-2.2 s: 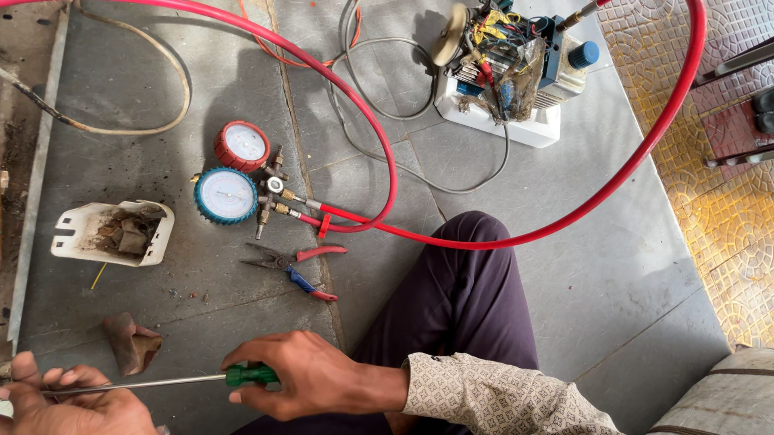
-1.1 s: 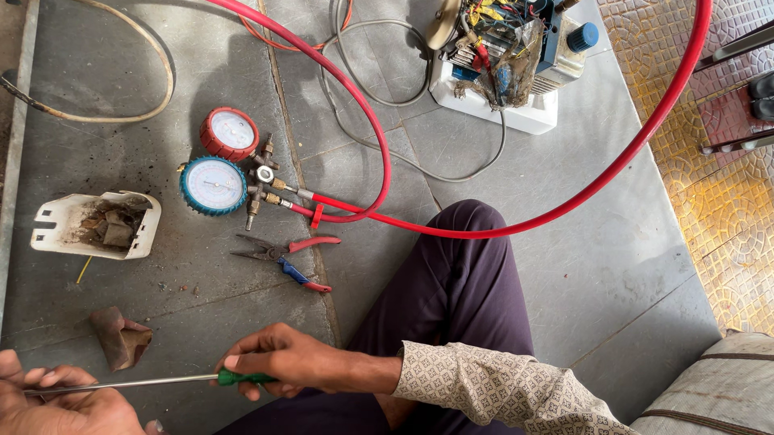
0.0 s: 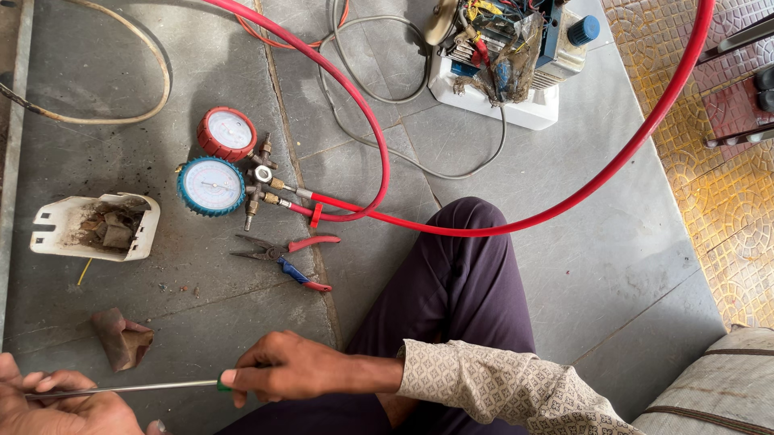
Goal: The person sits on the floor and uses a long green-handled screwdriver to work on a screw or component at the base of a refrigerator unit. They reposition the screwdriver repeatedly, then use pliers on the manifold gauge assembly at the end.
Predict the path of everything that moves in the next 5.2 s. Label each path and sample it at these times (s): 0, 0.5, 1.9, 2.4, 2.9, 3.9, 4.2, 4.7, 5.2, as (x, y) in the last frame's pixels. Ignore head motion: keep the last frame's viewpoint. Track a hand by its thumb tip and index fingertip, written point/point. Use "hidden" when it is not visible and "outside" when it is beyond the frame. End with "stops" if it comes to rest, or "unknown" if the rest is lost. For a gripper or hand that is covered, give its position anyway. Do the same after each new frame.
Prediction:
long green-handled screwdriver: (151, 387) (134, 386) (125, 384) (130, 382) (129, 385) (131, 388) (131, 385) (129, 386) (128, 390)
left hand: (12, 352)/(21, 383) outside outside outside outside outside outside outside outside
right hand: (227, 386)/(246, 398) (224, 386)/(241, 394) (225, 397)/(232, 364) (229, 389)/(219, 366) (226, 382)/(230, 392) (239, 404)/(240, 385) (239, 392)/(245, 391) (241, 394)/(247, 387) (238, 396)/(240, 381)

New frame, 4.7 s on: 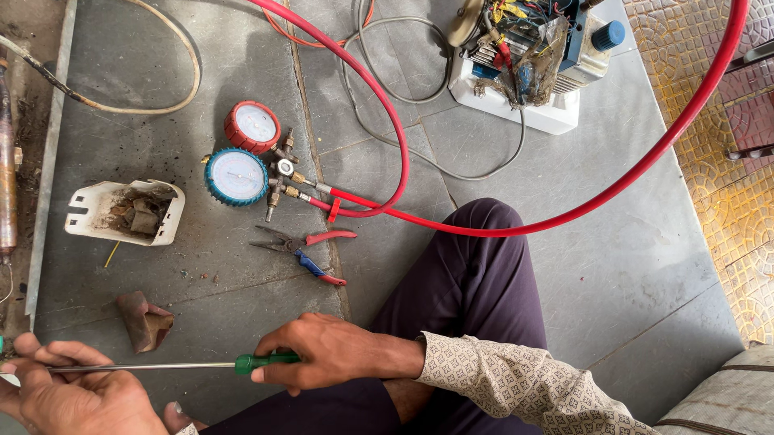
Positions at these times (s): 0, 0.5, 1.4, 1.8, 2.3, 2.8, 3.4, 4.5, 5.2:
long green-handled screwdriver: (151, 366) (150, 370) (151, 368) (150, 371) (151, 370) (149, 370) (149, 370) (149, 370) (183, 343)
left hand: (4, 368)/outside (3, 381)/(3, 362) outside (6, 375)/outside (1, 376)/outside (8, 375)/outside outside/(2, 369) outside/(16, 353) (34, 349)/(13, 341)
right hand: (259, 380)/(263, 374) (256, 381)/(257, 368) (255, 366)/(256, 380) (249, 363)/(247, 386) (247, 380)/(250, 380) (249, 379)/(256, 381) (248, 363)/(243, 385) (252, 370)/(245, 375) (259, 358)/(249, 344)

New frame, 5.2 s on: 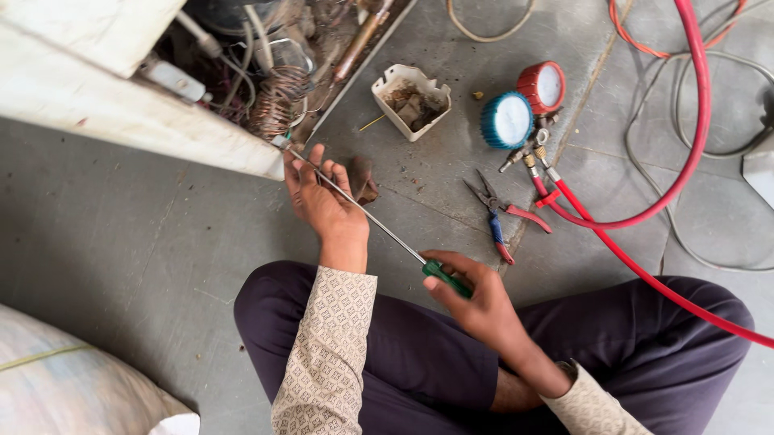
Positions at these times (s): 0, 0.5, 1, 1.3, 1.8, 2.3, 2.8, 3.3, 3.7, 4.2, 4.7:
long green-handled screwdriver: (380, 225) (391, 221) (395, 217) (400, 217) (400, 217) (401, 218) (404, 216) (405, 236) (365, 229) (357, 230) (363, 227)
left hand: (296, 162)/(287, 148) (306, 160)/(295, 146) (309, 148)/(301, 139) (310, 148)/(305, 135) (308, 152)/(305, 137) (307, 147)/(305, 135) (304, 150)/(304, 137) (303, 149)/(318, 150) (282, 148)/(289, 150) (281, 161)/(289, 160) (286, 149)/(292, 154)
right hand: (433, 276)/(425, 260) (439, 270)/(428, 249) (459, 264)/(443, 253) (455, 266)/(449, 258) (455, 276)/(450, 247) (467, 267)/(450, 258) (462, 274)/(454, 246) (440, 290)/(439, 254) (435, 296)/(421, 269) (425, 304)/(417, 266) (442, 284)/(417, 263)

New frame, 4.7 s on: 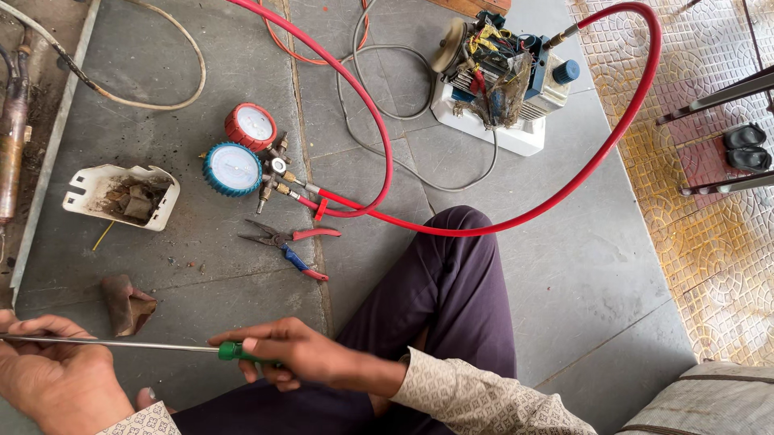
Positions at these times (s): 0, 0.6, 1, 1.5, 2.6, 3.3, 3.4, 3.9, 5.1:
long green-handled screwdriver: (140, 344) (143, 344) (141, 344) (139, 349) (168, 320) (173, 320) (172, 320) (176, 319) (168, 335)
left hand: outside outside/(9, 327) outside/(10, 323) outside/(6, 315) (14, 312)/outside (22, 316)/outside (16, 316)/outside (9, 312)/outside (4, 306)/(19, 322)
right hand: (244, 346)/(213, 341) (243, 342)/(221, 346) (245, 352)/(215, 339) (241, 377)/(214, 346) (254, 348)/(227, 318) (256, 315)/(235, 324) (255, 320)/(241, 320) (260, 326)/(258, 336) (254, 333)/(235, 349)

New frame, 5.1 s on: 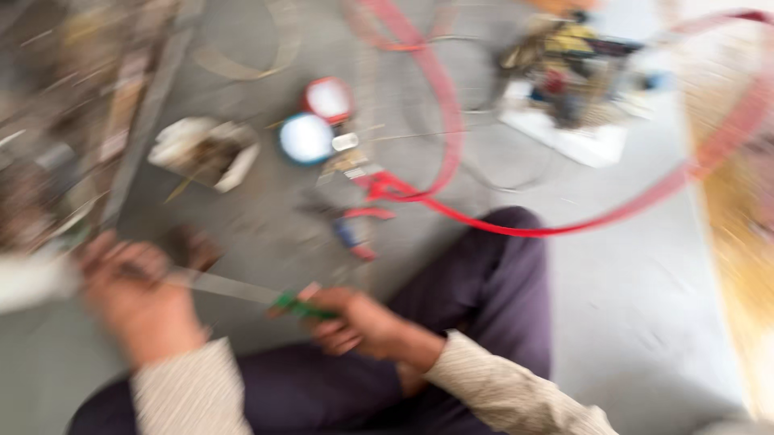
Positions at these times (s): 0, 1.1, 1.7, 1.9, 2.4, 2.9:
long green-handled screwdriver: (227, 288) (205, 288) (206, 286) (207, 285) (206, 290) (205, 291)
left hand: (99, 237)/(108, 254) (66, 253)/(86, 251) (70, 252)/(90, 252) (80, 249)/(94, 255) (78, 253)/(95, 259) (71, 256)/(94, 259)
right hand: (305, 299)/(285, 310) (299, 308)/(275, 301) (297, 313)/(278, 300) (294, 314)/(283, 288) (294, 316)/(276, 295) (295, 323)/(283, 295)

